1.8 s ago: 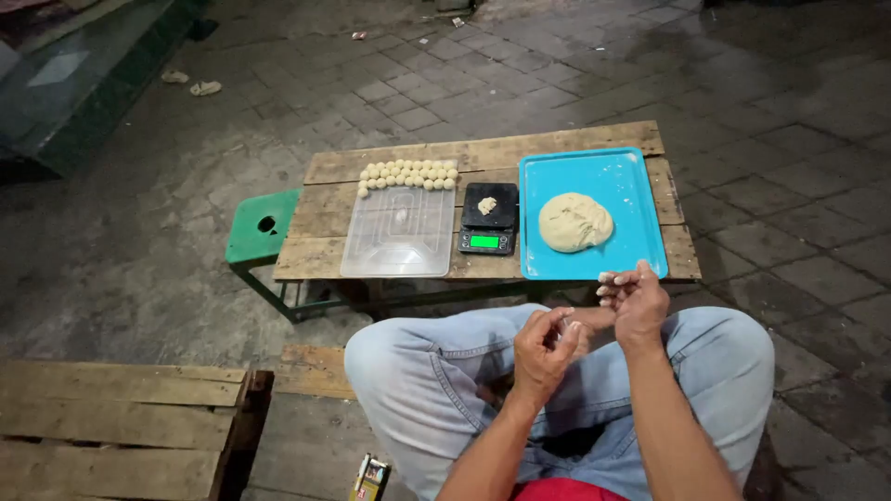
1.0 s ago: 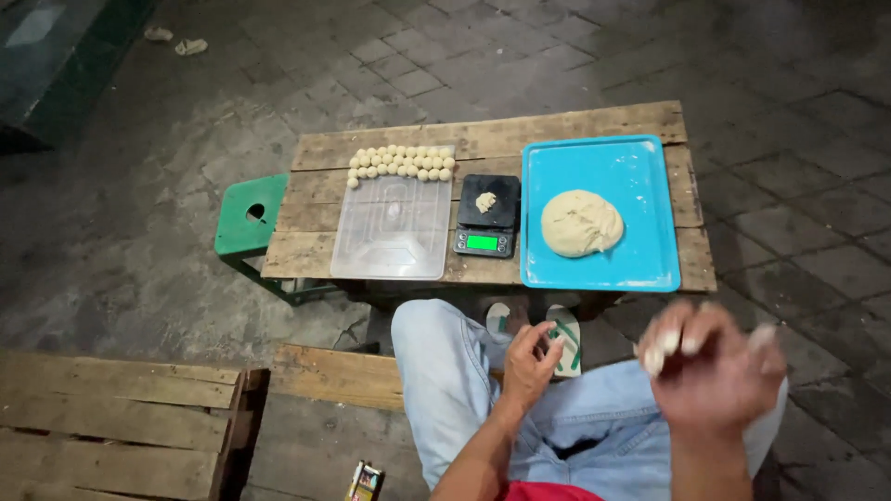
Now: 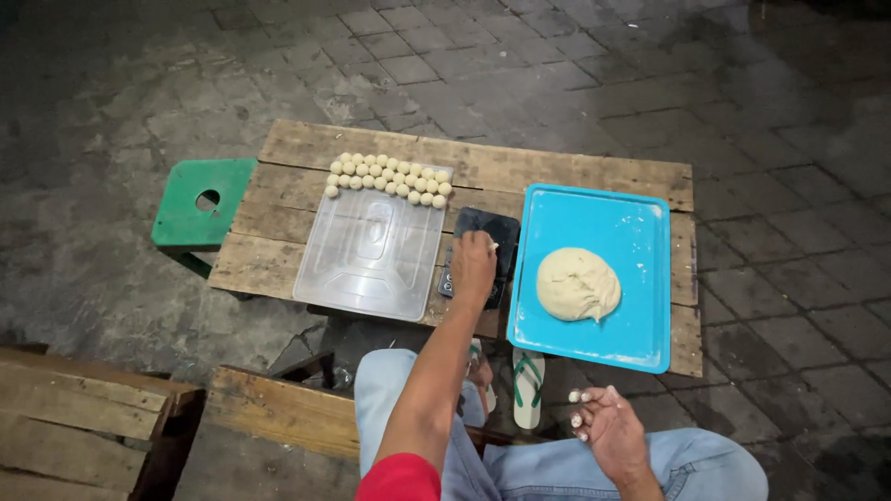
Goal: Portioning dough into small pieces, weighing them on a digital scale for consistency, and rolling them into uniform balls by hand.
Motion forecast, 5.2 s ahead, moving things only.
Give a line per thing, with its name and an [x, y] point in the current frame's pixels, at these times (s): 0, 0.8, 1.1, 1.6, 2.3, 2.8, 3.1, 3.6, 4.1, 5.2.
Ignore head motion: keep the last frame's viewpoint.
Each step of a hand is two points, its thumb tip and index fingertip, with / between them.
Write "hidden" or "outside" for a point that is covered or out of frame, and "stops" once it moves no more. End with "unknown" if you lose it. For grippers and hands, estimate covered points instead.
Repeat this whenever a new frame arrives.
small dough piece: [493, 246] [563, 419] [572, 413] [558, 394] [561, 396] hidden hidden hidden hidden hidden
left hand: [487, 252]/[487, 243] [563, 434]/[578, 399] [559, 427]/[571, 397] [568, 414]/[552, 375] [553, 380]/[554, 394] [558, 397]/[605, 388] [535, 407]/[566, 368] [475, 381]/[540, 362] [493, 392]/[536, 358] [509, 391]/[557, 351]
right hand: [615, 391]/[587, 397] [579, 437]/[569, 422] [591, 415]/[583, 405] [567, 414]/[562, 379] [558, 413]/[567, 389] [539, 422]/[546, 359] [507, 443]/[502, 376] [504, 461]/[504, 394] [465, 476]/[456, 405] [471, 397]/[477, 344]

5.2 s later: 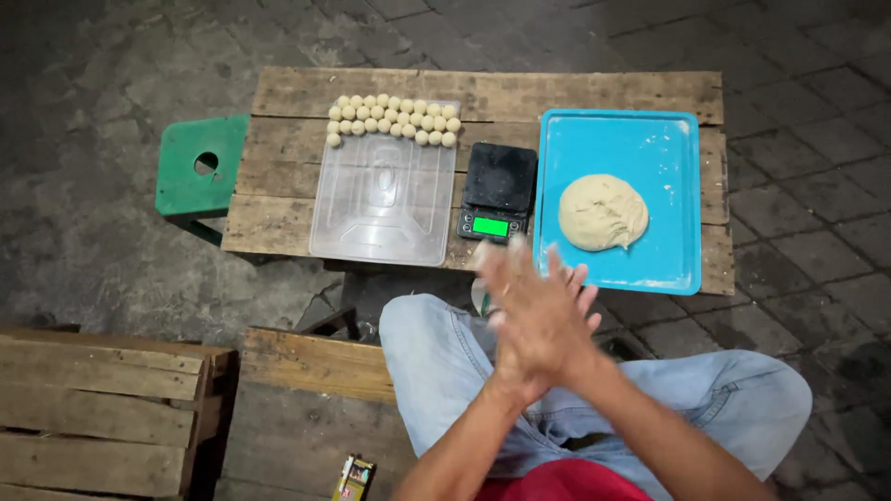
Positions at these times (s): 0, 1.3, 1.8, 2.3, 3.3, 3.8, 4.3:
left hand: [518, 306]/[564, 266] [501, 285]/[536, 251] [530, 343]/[563, 298] [514, 322]/[556, 305] [527, 319]/[565, 280] [508, 301]/[548, 284] [525, 306]/[544, 311]
right hand: [482, 315]/[484, 263] [498, 384]/[491, 322] [513, 345]/[508, 293] [530, 353]/[524, 303] [504, 344]/[506, 287] [525, 317]/[517, 268] [534, 281]/[519, 223]

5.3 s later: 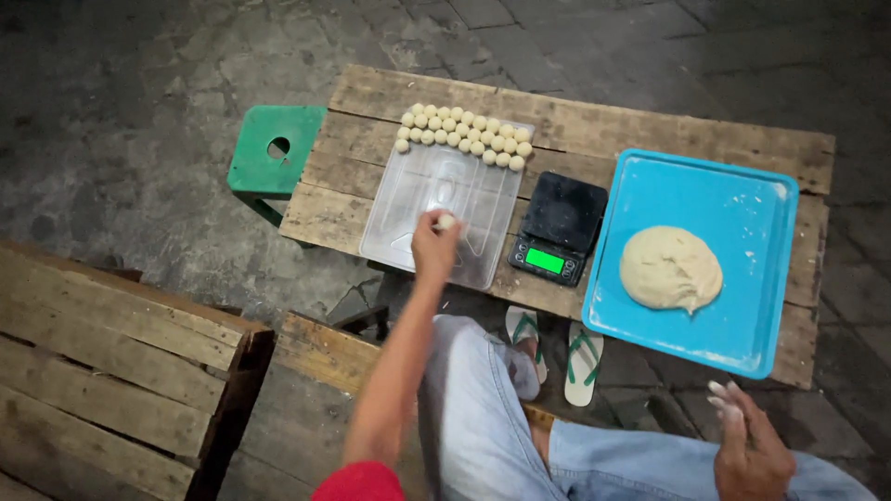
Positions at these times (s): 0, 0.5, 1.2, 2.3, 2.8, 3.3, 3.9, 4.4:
small dough piece: [445, 221] [414, 153] [422, 150] [416, 155] stops
small dough piece: hidden hidden hidden hidden hidden [676, 335] [668, 357] [651, 356]
left hand: [458, 227]/[448, 218] [420, 164]/[410, 147] [426, 158]/[409, 158] [642, 392]/[669, 361] [648, 364]/[666, 353] [640, 355]/[653, 346] [687, 381]/[673, 342] [636, 352]/[631, 339]
right hand: [730, 413]/[732, 391] [733, 425]/[731, 403] [733, 397]/[728, 389] [690, 340]/[714, 312] [683, 326]/[684, 324] [667, 346]/[672, 334] [704, 368]/[675, 352] [695, 372]/[685, 389]

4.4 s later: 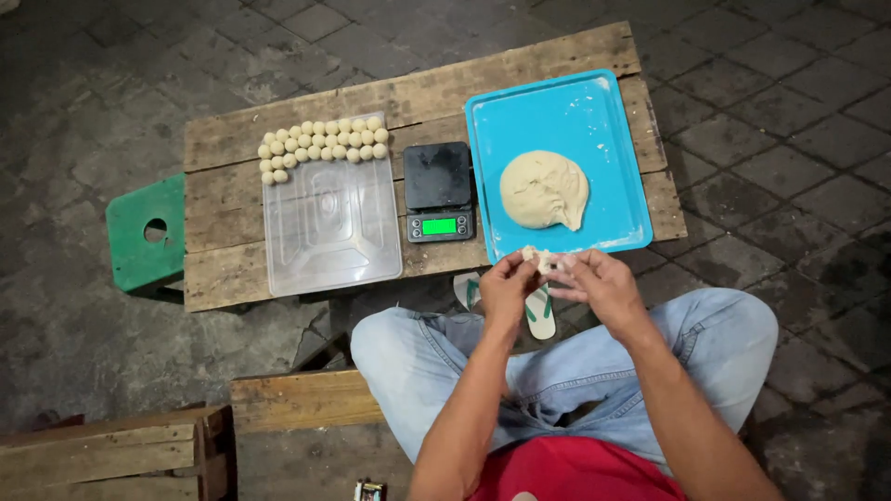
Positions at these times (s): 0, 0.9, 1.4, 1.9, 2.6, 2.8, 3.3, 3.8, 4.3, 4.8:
small dough piece: [540, 259] [529, 262] [534, 272] [534, 280] [520, 272] [531, 278] [514, 261] [448, 176] [435, 154] [442, 154]
left hand: [534, 262]/[529, 254] [531, 268]/[526, 257] [529, 276]/[509, 271] [525, 277]/[515, 266] [530, 288]/[514, 269] [538, 293]/[524, 278] [515, 268]/[513, 260] [452, 185]/[443, 178] [436, 157]/[427, 155] [443, 155]/[438, 157]
right hand: [568, 254]/[570, 272] [554, 279]/[560, 258] [552, 280]/[556, 269] [546, 287]/[550, 275] [545, 297]/[549, 263] [542, 291]/[558, 265] [554, 290]/[555, 259] [620, 249]/[618, 239] [613, 246]/[614, 238] [623, 248]/[624, 238]

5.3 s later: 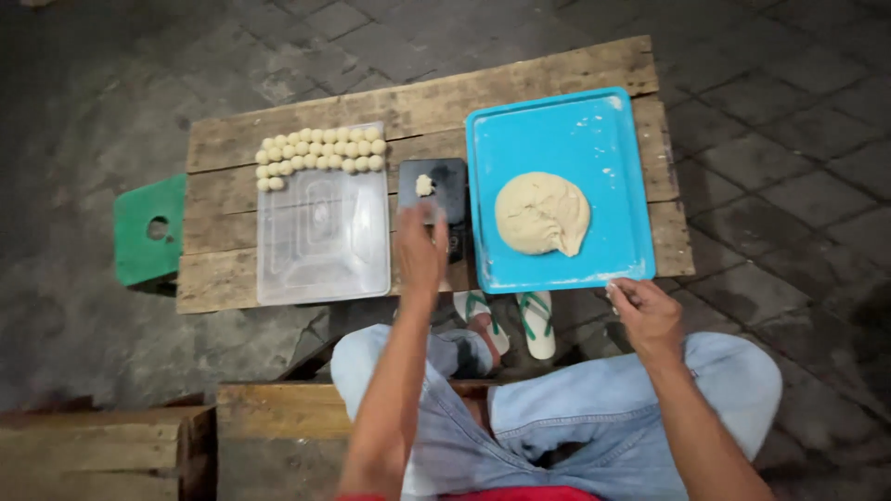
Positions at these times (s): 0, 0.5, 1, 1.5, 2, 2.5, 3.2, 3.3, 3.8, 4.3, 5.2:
small dough piece: [425, 185] [425, 185] [425, 185] [425, 185] [425, 185] [425, 185] [425, 185] [425, 185] [425, 185] [425, 185] [450, 195]
tiny pinch of dough: hidden hidden [590, 263] [559, 299] [548, 317] [428, 200] hidden hidden hidden hidden hidden
left hand: [439, 218]/[432, 210] [539, 299]/[544, 296] [539, 299]/[544, 300] [535, 304]/[540, 304] [550, 320]/[543, 309] [432, 206]/[428, 206] [517, 360]/[511, 341] [539, 373]/[537, 357] [532, 375]/[527, 366] [473, 311]/[475, 315] [454, 205]/[446, 193]
right hand: [610, 291]/[613, 284] [572, 261]/[592, 254] [578, 264]/[591, 261] [558, 301]/[561, 293] [592, 311]/[563, 318] [605, 339]/[607, 345] [600, 331]/[606, 343] [596, 326]/[600, 339] [560, 333]/[568, 340] [554, 331]/[560, 341] [557, 328]/[560, 335]

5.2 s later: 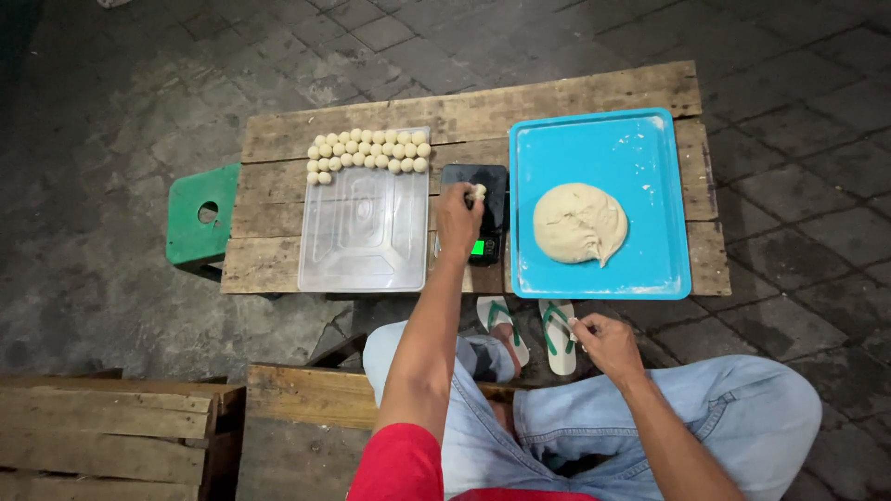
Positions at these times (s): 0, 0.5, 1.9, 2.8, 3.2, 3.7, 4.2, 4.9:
small dough piece: [477, 192] [556, 350] [544, 381] [533, 384] [534, 372] [541, 372] [544, 388] hidden
left hand: [480, 202]/[473, 190] [545, 359]/[553, 343] [530, 388]/[538, 376] [523, 392]/[541, 388] [532, 375]/[540, 365] [531, 379]/[542, 364] [532, 386]/[546, 383] [560, 431]/[564, 404]
right hand: [575, 327]/[577, 335] [563, 368]/[560, 337] [565, 383]/[559, 378] [543, 395]/[541, 374] [540, 392]/[538, 368] [555, 386]/[554, 366] [545, 408]/[550, 365] [520, 392]/[517, 335]

